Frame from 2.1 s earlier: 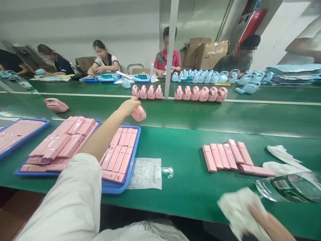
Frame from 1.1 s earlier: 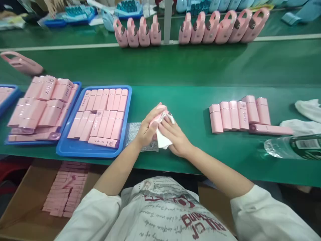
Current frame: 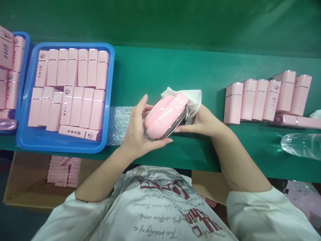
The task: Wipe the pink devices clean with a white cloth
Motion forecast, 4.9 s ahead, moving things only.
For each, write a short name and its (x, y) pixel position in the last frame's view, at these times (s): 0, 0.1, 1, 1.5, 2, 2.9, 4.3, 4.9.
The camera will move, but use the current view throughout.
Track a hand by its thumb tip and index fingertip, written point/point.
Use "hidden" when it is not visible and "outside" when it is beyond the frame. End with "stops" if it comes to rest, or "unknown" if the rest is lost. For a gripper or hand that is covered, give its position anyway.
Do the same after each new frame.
white cloth: (191, 102) (192, 102) (193, 103) (192, 94) (161, 92) (180, 109) (224, 125) (206, 67)
pink speaker with handle: (166, 116) (166, 116) (165, 112) (162, 116) (121, 124) hidden hidden outside
pink rectangular microphone: (233, 103) (233, 103) (233, 103) (233, 103) (233, 103) (233, 103) (235, 103) (201, 33)
left hand: (171, 144)/(153, 96) (171, 141)/(151, 99) (167, 137)/(154, 101) (168, 139)/(154, 108) (160, 126)/(144, 101) (196, 46)/(214, 51) (170, 57)/(164, 57) (185, 32)/(166, 5)
right hand: (174, 134)/(168, 98) (174, 135)/(168, 96) (168, 134)/(168, 94) (189, 101)/(173, 87) (158, 116)/(148, 90) (185, 121)/(177, 97) (223, 120)/(228, 117) (200, 63)/(202, 60)

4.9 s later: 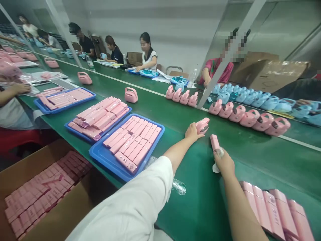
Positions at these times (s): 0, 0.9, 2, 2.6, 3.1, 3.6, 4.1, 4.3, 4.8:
white cloth: (218, 159) (205, 177) (203, 179) (204, 178) (205, 168) (214, 169) (216, 175) (220, 174) (208, 178)
pink speaker with handle: (202, 126) (265, 157) stops
pink rectangular microphone: (215, 143) (279, 168) stops
pink rectangular microphone: (126, 162) (126, 162) (111, 167) (134, 175) (177, 177) (194, 181) (197, 180) (190, 176) (186, 175)
left hand: (206, 137)/(198, 125) (121, 148)/(125, 144) (108, 190)/(118, 162) (125, 179)/(147, 173) (171, 164)/(187, 174) (185, 165)/(194, 184) (197, 181)/(198, 184) (187, 169)/(199, 177) (183, 165)/(196, 181)
right hand: (214, 156)/(215, 154) (204, 168)/(202, 166) (201, 174)/(199, 168) (204, 169)/(201, 167) (214, 171)/(203, 163) (213, 177)/(206, 165) (227, 171)/(216, 165) (231, 178)/(221, 164) (203, 187)/(202, 169)

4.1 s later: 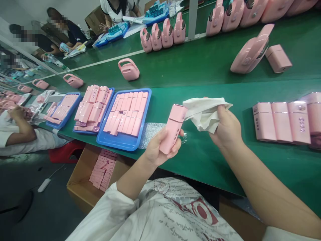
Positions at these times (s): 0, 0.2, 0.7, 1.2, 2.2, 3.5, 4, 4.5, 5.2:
white cloth: (207, 112) (207, 110) (190, 121) (206, 120) (204, 129) (188, 117) (176, 135) (247, 94) (226, 100)
pink speaker with handle: (129, 70) (129, 70) (129, 70) (129, 70) (129, 70) (129, 70) (129, 70) (129, 70) (166, 70)
pink rectangular microphone: (173, 129) (172, 127) (172, 127) (175, 130) (185, 127) (175, 124) (184, 122) hidden hidden
left hand: (169, 129)/(178, 131) (168, 122)/(183, 124) (169, 120)/(181, 129) (169, 124)/(188, 127) (181, 121)/(188, 129) (170, 115)/(181, 126) (184, 118)/(192, 126) unknown
right hand: (217, 103)/(206, 102) (219, 108)/(207, 98) (187, 132)/(179, 114) (218, 110)/(201, 110) (192, 120)/(197, 130) (187, 130)/(179, 123) (185, 138)/(172, 136) (280, 81)/(250, 87) (234, 94)/(235, 89)

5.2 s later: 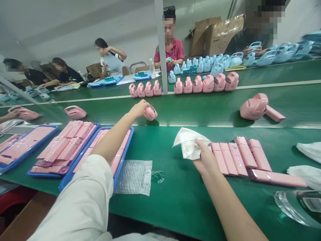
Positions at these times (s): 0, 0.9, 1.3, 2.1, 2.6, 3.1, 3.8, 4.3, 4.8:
white cloth: (190, 142) (170, 154) (155, 155) (148, 160) (164, 157) (160, 162) (165, 160) (138, 177) (160, 168)
pink speaker with handle: (150, 112) (142, 167) (141, 160) (131, 160) (141, 160) (141, 162) (144, 167) hidden hidden
left hand: (145, 111)/(149, 109) (147, 174)/(145, 152) (139, 173)/(146, 153) (125, 171)/(142, 153) (154, 179)/(143, 154) (147, 180)/(141, 153) (149, 178)/(148, 159) unknown
right hand: (194, 138)/(194, 135) (169, 151)/(170, 158) (150, 170)/(145, 155) (147, 177)/(139, 165) (174, 148)/(160, 153) (153, 177)/(153, 153) (155, 165)/(154, 156) (141, 190)/(128, 187) (151, 176)/(149, 161)

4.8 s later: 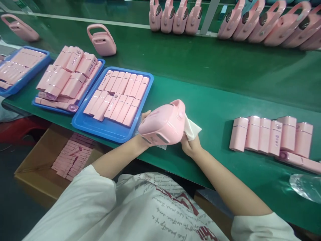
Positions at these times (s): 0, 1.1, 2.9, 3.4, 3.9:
white cloth: (191, 128) (169, 164) hidden outside hidden
pink speaker with handle: (102, 41) (102, 41) (186, 138) (189, 149) (189, 149)
clear water bottle with green label: (307, 187) hidden outside outside (312, 144)
right hand: (178, 133)/(175, 117) (171, 157)/(173, 161) unknown

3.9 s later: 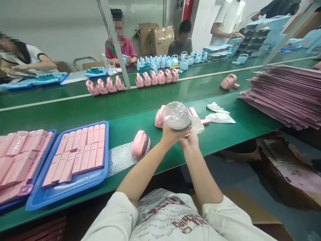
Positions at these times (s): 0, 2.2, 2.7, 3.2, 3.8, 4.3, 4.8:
white cloth: hidden (170, 131) (169, 133) (168, 134) (137, 147) (147, 132) (135, 139)
pink speaker with handle: (140, 145) (137, 143) (133, 138) (135, 141) (134, 137) (134, 142) (129, 143)
clear water bottle with green label: (177, 117) (193, 130) stops
left hand: (193, 128)/(181, 118) (134, 146)/(139, 134) (124, 145)/(137, 134) (126, 143)/(139, 135) (118, 139)/(135, 136) (111, 138)/(132, 132) (113, 142)/(134, 134)

